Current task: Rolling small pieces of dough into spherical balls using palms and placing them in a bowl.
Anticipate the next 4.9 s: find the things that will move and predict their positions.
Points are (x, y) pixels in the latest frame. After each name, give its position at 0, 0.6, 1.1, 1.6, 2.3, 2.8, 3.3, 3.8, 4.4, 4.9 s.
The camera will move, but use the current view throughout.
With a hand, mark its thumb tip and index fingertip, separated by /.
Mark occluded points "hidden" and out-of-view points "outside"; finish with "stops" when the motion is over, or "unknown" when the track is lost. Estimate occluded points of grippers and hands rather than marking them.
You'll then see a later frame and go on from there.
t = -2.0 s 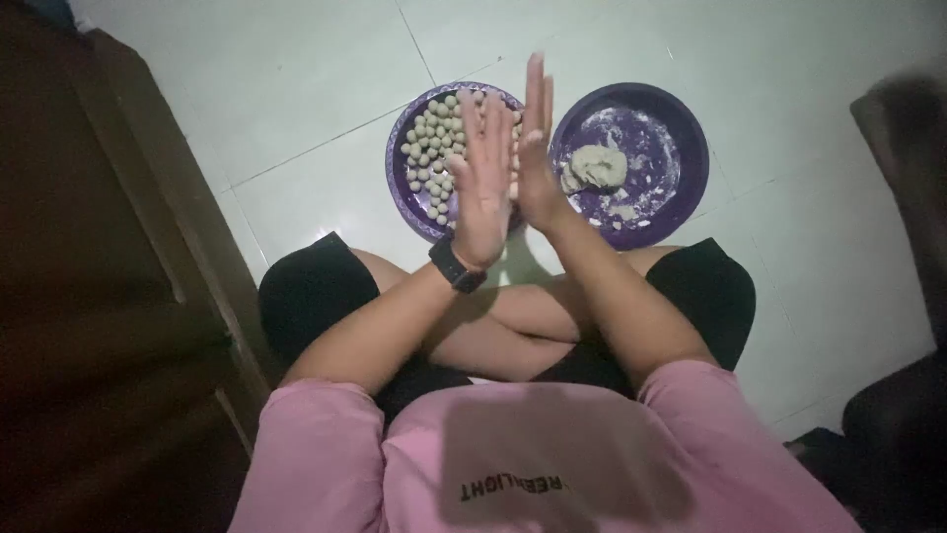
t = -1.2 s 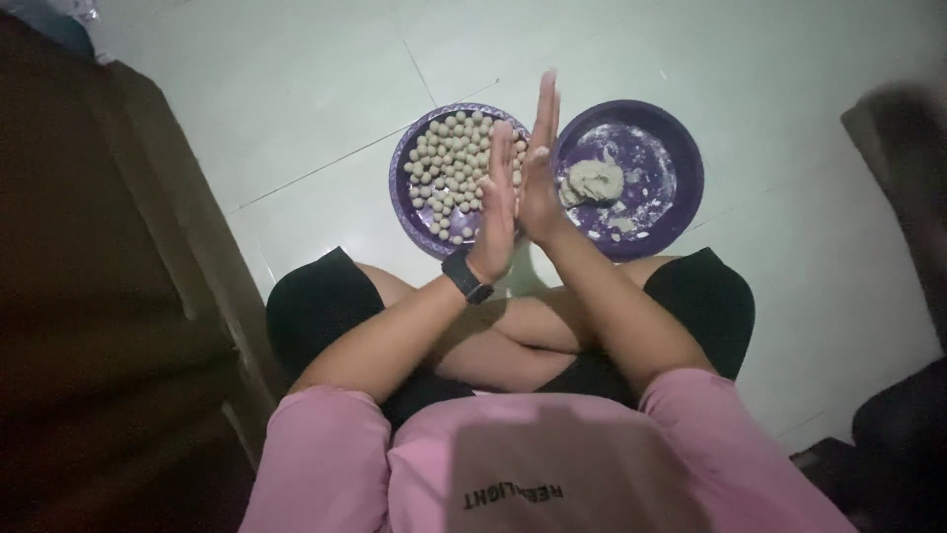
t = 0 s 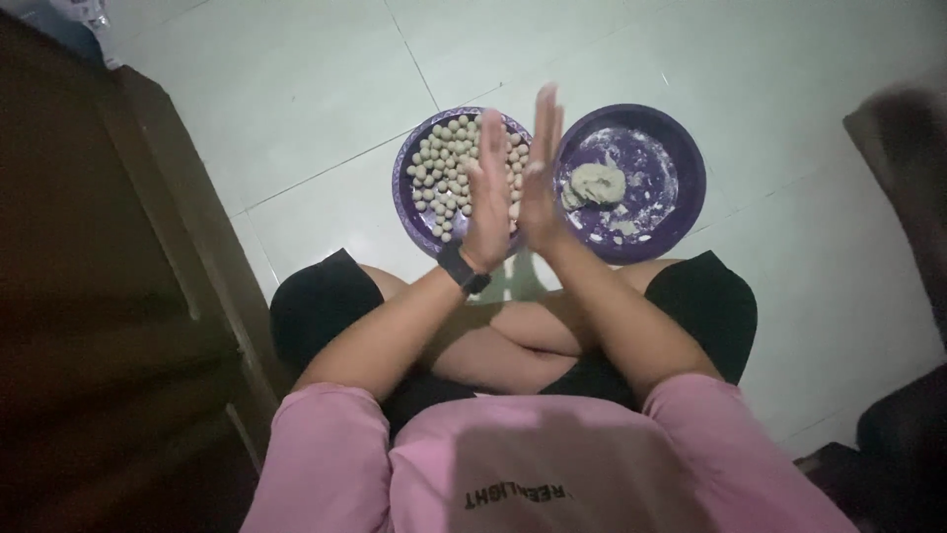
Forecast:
small dough ball: (513, 210) (504, 204) (526, 206) (498, 195) hidden hidden hidden hidden hidden hidden
small dough ball: hidden hidden hidden hidden hidden hidden hidden (595, 168) (548, 133) (512, 130)
left hand: (470, 168)/(484, 114) (459, 154)/(475, 93) (483, 171)/(502, 123) (472, 161)/(460, 160) (517, 183)/(508, 174) (601, 173)/(604, 166) (578, 166)/(582, 157) (589, 171)/(587, 166) (535, 130)/(531, 129) (505, 138)/(499, 132)
right hand: (537, 165)/(544, 94) (543, 159)/(549, 92) (557, 147)/(561, 94) (517, 187)/(504, 188) (536, 155)/(537, 153) (642, 168)/(648, 156) (596, 184)/(602, 180) (596, 175)/(604, 178) (551, 149)/(556, 133) (520, 142)/(514, 132)

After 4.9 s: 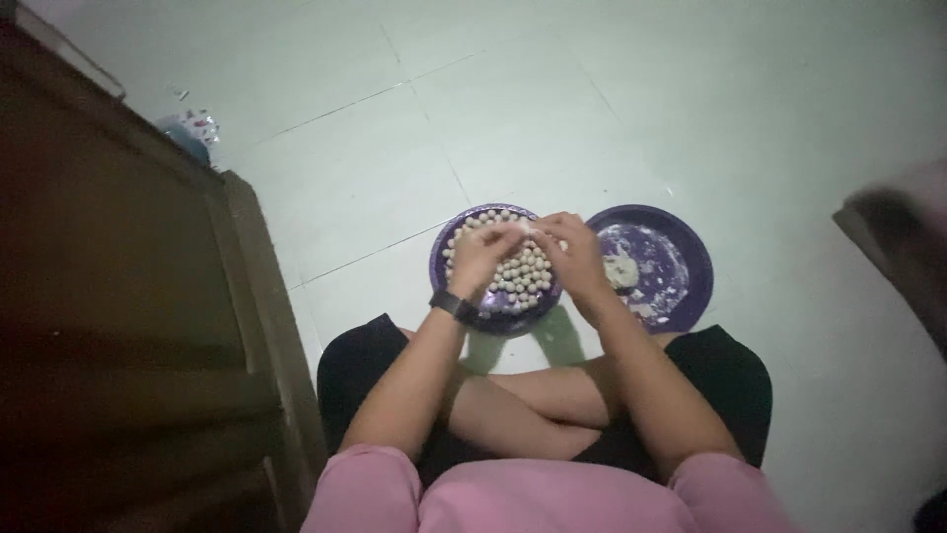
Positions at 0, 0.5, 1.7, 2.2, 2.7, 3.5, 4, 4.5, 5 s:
small dough ball: (527, 227) (495, 257) hidden hidden hidden (528, 291) (539, 285) (522, 288) (546, 286)
left hand: (522, 233)/(516, 228) (487, 215)/(494, 204) (529, 257)/(527, 234) (486, 240)/(493, 212) (504, 261)/(512, 230) (502, 246)/(494, 211) (496, 262)/(493, 219) (487, 241)/(485, 211) (512, 255)/(514, 222)
right hand: (534, 235)/(528, 228) (498, 259)/(501, 258) (560, 220)/(551, 189) (536, 244)/(531, 211) (554, 233)/(546, 199) (550, 252)/(531, 214) (567, 246)/(545, 210) (549, 263)/(513, 235) (570, 236)/(553, 195)

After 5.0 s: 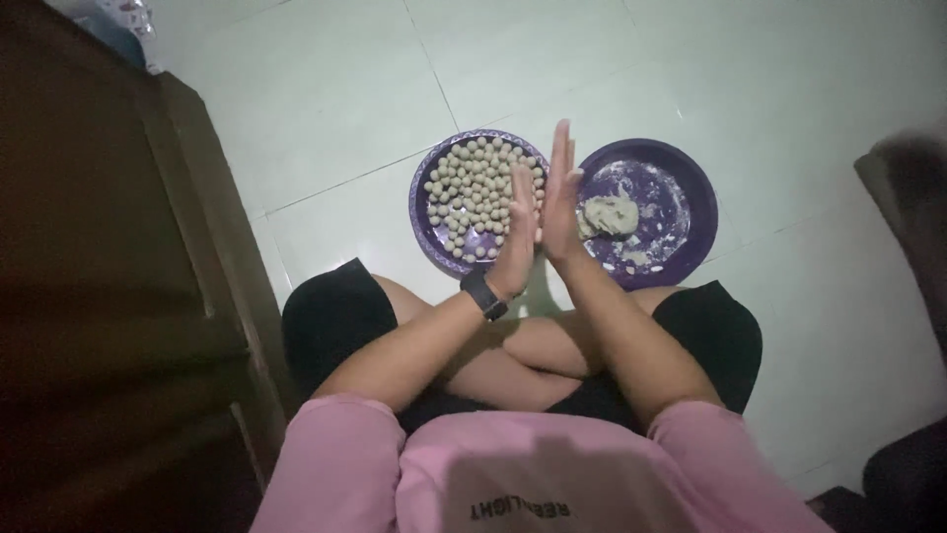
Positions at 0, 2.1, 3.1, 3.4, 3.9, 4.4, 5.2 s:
small dough ball: (539, 234) (524, 237) (527, 226) (535, 228) (523, 236) stops
left hand: (504, 198)/(508, 157) (495, 211)/(498, 160) (481, 195)/(502, 144) (492, 200)/(504, 142) (483, 191)/(505, 137) (509, 187)/(527, 165) (483, 177)/(511, 146)
right hand: (571, 179)/(554, 127) (551, 196)/(539, 135) (542, 190)/(535, 131) (557, 186)/(559, 124) (555, 194)/(558, 139) (536, 222)/(528, 142) (542, 215)/(532, 159)

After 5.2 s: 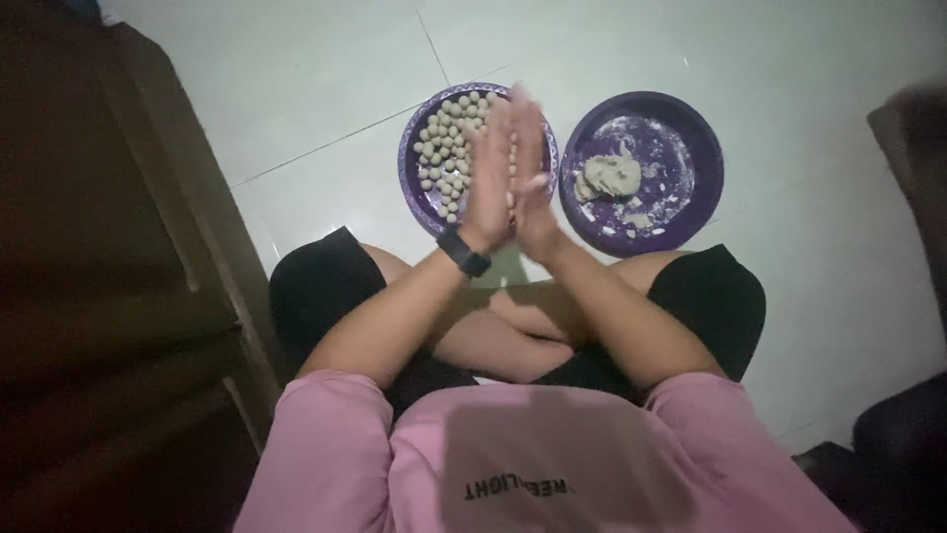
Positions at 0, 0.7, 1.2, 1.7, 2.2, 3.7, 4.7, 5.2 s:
left hand: (470, 135)/(501, 101) (472, 143)/(479, 89) (472, 141)/(485, 91) (483, 137)/(496, 89) (467, 125)/(484, 76) (496, 149)/(528, 118) (492, 168)/(485, 161) (501, 151)/(513, 147)
right hand: (535, 176)/(523, 115) (552, 155)/(550, 86) (546, 162)/(538, 101) (550, 173)/(544, 100) (528, 177)/(528, 117) (548, 144)/(565, 81) (519, 164)/(521, 157) (545, 151)/(535, 155)

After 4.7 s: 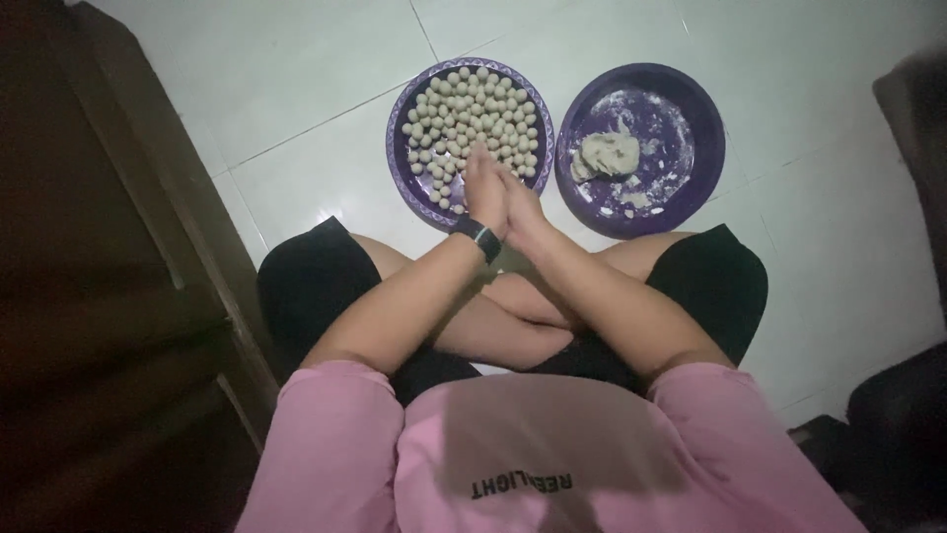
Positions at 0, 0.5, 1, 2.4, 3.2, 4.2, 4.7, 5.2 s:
small dough ball: hidden hidden hidden (607, 131) (506, 76) hidden hidden hidden
left hand: (489, 149)/(481, 142) (498, 132)/(511, 127) (558, 143)/(563, 129) (596, 135)/(596, 127) (465, 57)/(476, 48) (480, 78)/(498, 66) (484, 94)/(495, 78) (446, 88)/(443, 57)
right hand: (516, 144)/(518, 137) (544, 131)/(533, 135) (661, 85)/(666, 75) (608, 139)/(620, 139) (506, 87)/(512, 81) (472, 89)/(480, 38) (521, 85)/(519, 42) (519, 109)/(507, 54)

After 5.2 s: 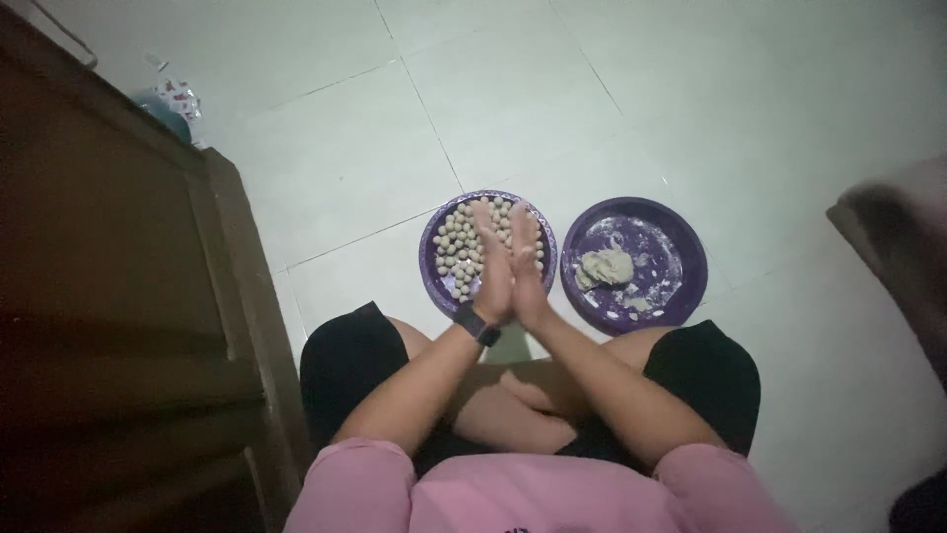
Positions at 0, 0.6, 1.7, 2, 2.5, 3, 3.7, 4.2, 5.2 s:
small dough ball: hidden (527, 286) (519, 279) (523, 282) hidden hidden (516, 276) (521, 279) (499, 288)
left hand: (476, 228)/(473, 204) (492, 255)/(490, 221) (481, 249)/(484, 204) (485, 256)/(492, 210) (495, 228)/(485, 207) (464, 210)/(477, 190) (512, 234)/(489, 207) (487, 237)/(501, 198) (465, 255)/(471, 192)
right hand: (533, 242)/(523, 202) (556, 218)/(549, 186) (548, 239)/(530, 202) (553, 231)/(537, 193) (509, 271)/(520, 201) (487, 297)/(483, 219) (510, 286)/(517, 204) (527, 230)/(531, 182) (518, 261)/(523, 206)

